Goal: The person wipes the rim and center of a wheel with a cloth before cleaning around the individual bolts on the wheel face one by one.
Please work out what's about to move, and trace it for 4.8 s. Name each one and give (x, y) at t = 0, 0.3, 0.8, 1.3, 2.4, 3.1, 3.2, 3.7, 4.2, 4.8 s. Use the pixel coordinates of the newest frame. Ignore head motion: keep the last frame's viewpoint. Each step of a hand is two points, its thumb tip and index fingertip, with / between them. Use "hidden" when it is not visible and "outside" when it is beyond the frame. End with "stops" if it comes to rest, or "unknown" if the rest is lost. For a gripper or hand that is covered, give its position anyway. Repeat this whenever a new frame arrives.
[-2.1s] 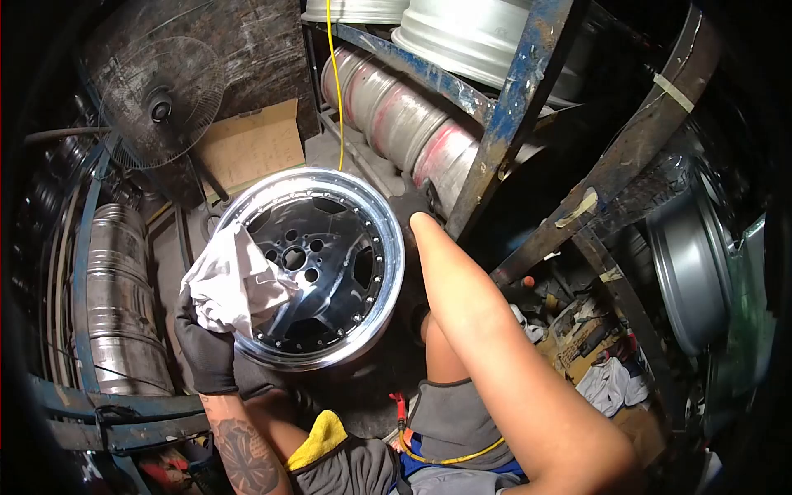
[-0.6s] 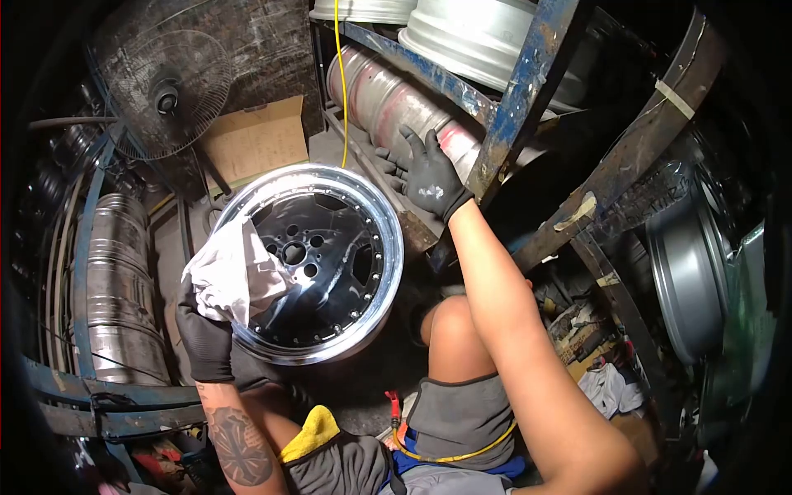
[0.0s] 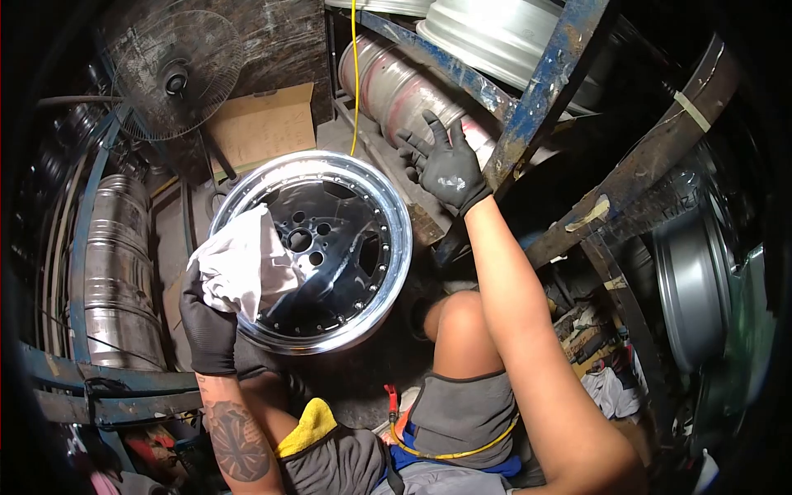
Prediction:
white cloth: (244, 262) (237, 264) (231, 268) (227, 272) (223, 273) (274, 289) (278, 298) (291, 328) (286, 334) (298, 333)
left hand: (203, 275)/(204, 252) (202, 281)/(198, 254) (181, 281)/(194, 257) (188, 286)/(186, 262) (196, 297)/(181, 268) (229, 307)/(240, 288) (243, 319)/(247, 300) (248, 347)/(247, 333) (284, 372)/(262, 342) (270, 349)/(261, 324)
right hand: (460, 120)/(425, 114) (462, 121)/(428, 114) (455, 129)/(429, 135) (460, 133)/(444, 137) (466, 126)/(430, 136) (287, 240)/(281, 206) (279, 263)/(263, 245) (277, 319)/(275, 319) (252, 315)/(254, 316) (288, 316)/(270, 309)

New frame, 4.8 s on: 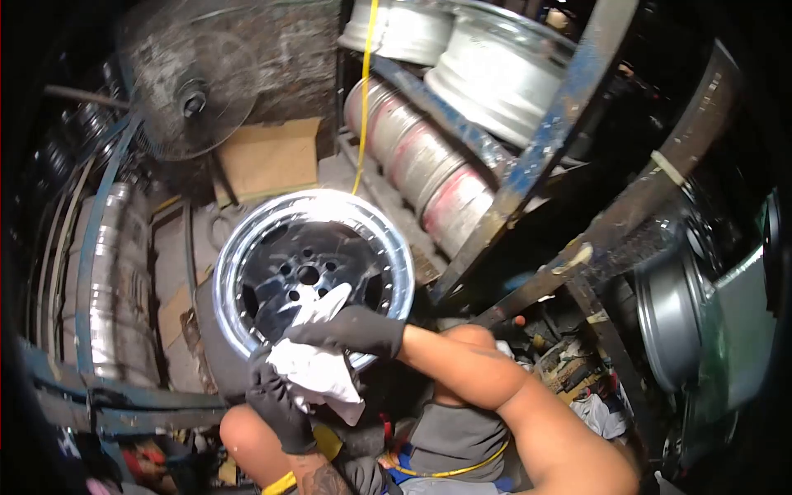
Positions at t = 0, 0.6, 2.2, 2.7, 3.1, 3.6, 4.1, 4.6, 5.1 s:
white cloth: (314, 361) (317, 353) (290, 347) (300, 344) (316, 318) (306, 330) (302, 321) (310, 341) (309, 327)
left hand: (288, 375)/(277, 351) (287, 362)/(288, 358) (297, 364)/(263, 340) (244, 309)/(245, 285) (280, 333)/(285, 318) (278, 330)/(286, 310) (263, 325)/(267, 302) (282, 312)/(292, 297) (292, 337)/(296, 306)
right hand: (308, 345)/(289, 338) (311, 321)/(296, 328) (258, 331)/(289, 325) (299, 282)/(276, 271) (316, 256)/(300, 246) (313, 277)/(301, 265) (342, 242)/(338, 237) (302, 326)/(308, 319) (305, 304)/(302, 299)

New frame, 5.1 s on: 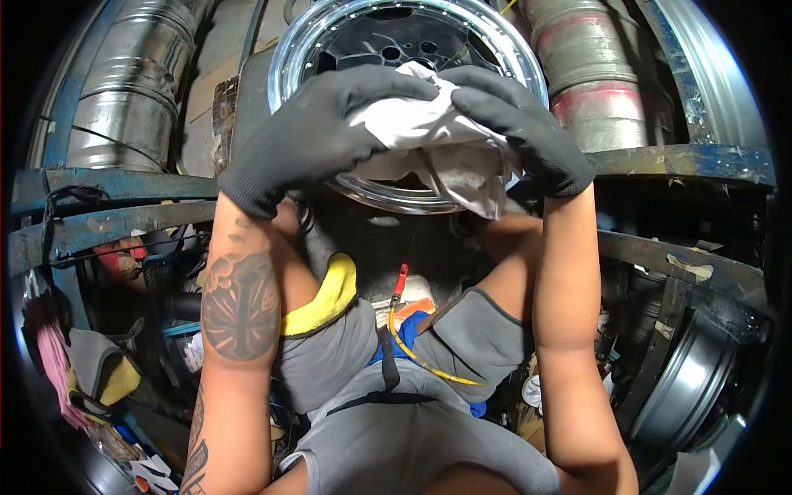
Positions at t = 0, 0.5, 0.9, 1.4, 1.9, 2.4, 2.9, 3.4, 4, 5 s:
white cloth: (429, 134) (404, 137) (395, 134) (403, 158) (390, 144) (405, 149) (434, 144) (430, 221) (453, 210) (433, 184)
left hand: (395, 136)/(424, 93) (398, 70)/(398, 72) (378, 52)/(375, 71) (398, 77)/(389, 101) (390, 67)/(379, 85) (379, 91)/(377, 81) (338, 50)/(363, 38) (364, 145)/(412, 133) (417, 202)/(439, 191) (417, 204)/(394, 175)
right hand: (451, 96)/(434, 89) (417, 114)/(420, 75) (433, 84)/(447, 86) (437, 85)/(447, 92) (430, 116)/(436, 62) (440, 113)/(422, 81) (499, 147)/(493, 53) (468, 181)/(443, 131) (430, 210)/(429, 167) (413, 182)/(403, 167)

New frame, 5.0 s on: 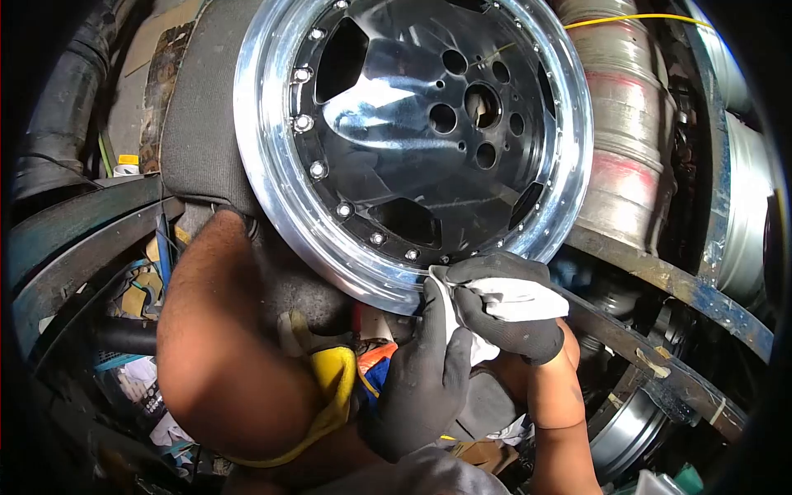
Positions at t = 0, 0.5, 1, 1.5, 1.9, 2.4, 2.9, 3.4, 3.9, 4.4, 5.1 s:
white cloth: (493, 312) (465, 295) (469, 296) (451, 289) (455, 282) (448, 283) (446, 309) (458, 306) (457, 301) (453, 313) (464, 298)
left hand: (467, 333)/(433, 273) (461, 310)/(424, 245) (482, 328)/(431, 256) (460, 302)/(371, 189) (458, 302)/(366, 176) (422, 299)/(327, 184) (462, 335)/(387, 233) (475, 349)/(418, 264) (418, 297)/(361, 217) (442, 321)/(395, 252) (468, 336)/(440, 290)
right hand: (460, 293)/(453, 273) (443, 288)/(437, 258) (455, 286)/(420, 257) (448, 285)/(424, 255) (438, 270)/(424, 246) (435, 281)/(427, 254) (433, 301)/(419, 261) (443, 292)/(423, 262) (443, 295)/(424, 264) (441, 297)/(423, 263) (446, 301)/(430, 264)

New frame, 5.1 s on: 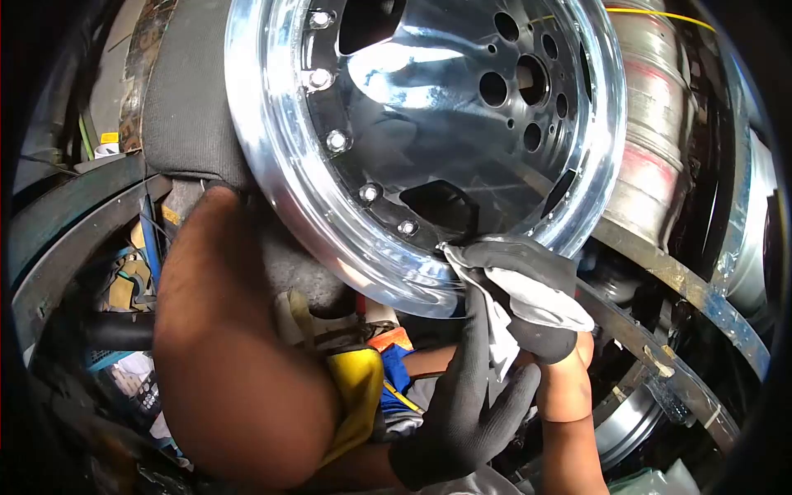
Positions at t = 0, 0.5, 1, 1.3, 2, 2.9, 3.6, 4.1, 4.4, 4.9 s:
white cloth: (514, 307) (480, 334) (492, 322) (503, 324) (510, 305) (517, 300) (521, 292) (533, 301) (516, 298) (523, 313)
left hand: (527, 359)/(489, 299) (553, 285)/(528, 275) (601, 345)/(534, 242) (627, 334)/(525, 250) (541, 373)/(499, 290) (545, 367)/(505, 279) (543, 360)/(527, 306) (512, 382)/(516, 355) (514, 385)/(522, 349) (535, 384)/(526, 319)
right hand: (485, 304)/(470, 262) (475, 291)/(469, 269) (473, 296)/(466, 264) (478, 292)/(472, 258) (486, 289)/(467, 253) (490, 285)/(474, 251) (493, 297)/(481, 253) (498, 297)/(494, 255) (480, 288)/(474, 253) (495, 327)/(478, 262)

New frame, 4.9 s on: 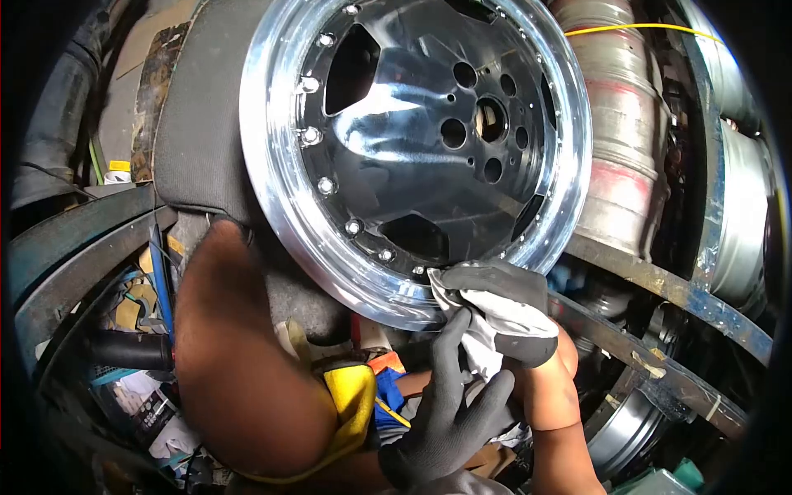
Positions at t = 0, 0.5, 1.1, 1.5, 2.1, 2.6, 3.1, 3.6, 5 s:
white cloth: (489, 322) (468, 346) (473, 330) (502, 307) (487, 309) (477, 330) (477, 309) (476, 306) (444, 324)
left hand: (505, 383)/(488, 324) (529, 333)/(471, 271) (580, 318)/(561, 249) (487, 253)/(523, 316) (539, 298)/(523, 245) (503, 329)/(466, 256) (482, 364)/(460, 293) (477, 376)/(470, 326) (428, 321)/(408, 263)
right hand: (466, 336)/(446, 280) (444, 315)/(426, 288) (446, 315)/(440, 278) (477, 309)/(460, 270) (463, 307)/(449, 278) (453, 306)/(441, 276) (459, 290)/(448, 271) (431, 299)/(428, 280) (419, 298)/(414, 267)

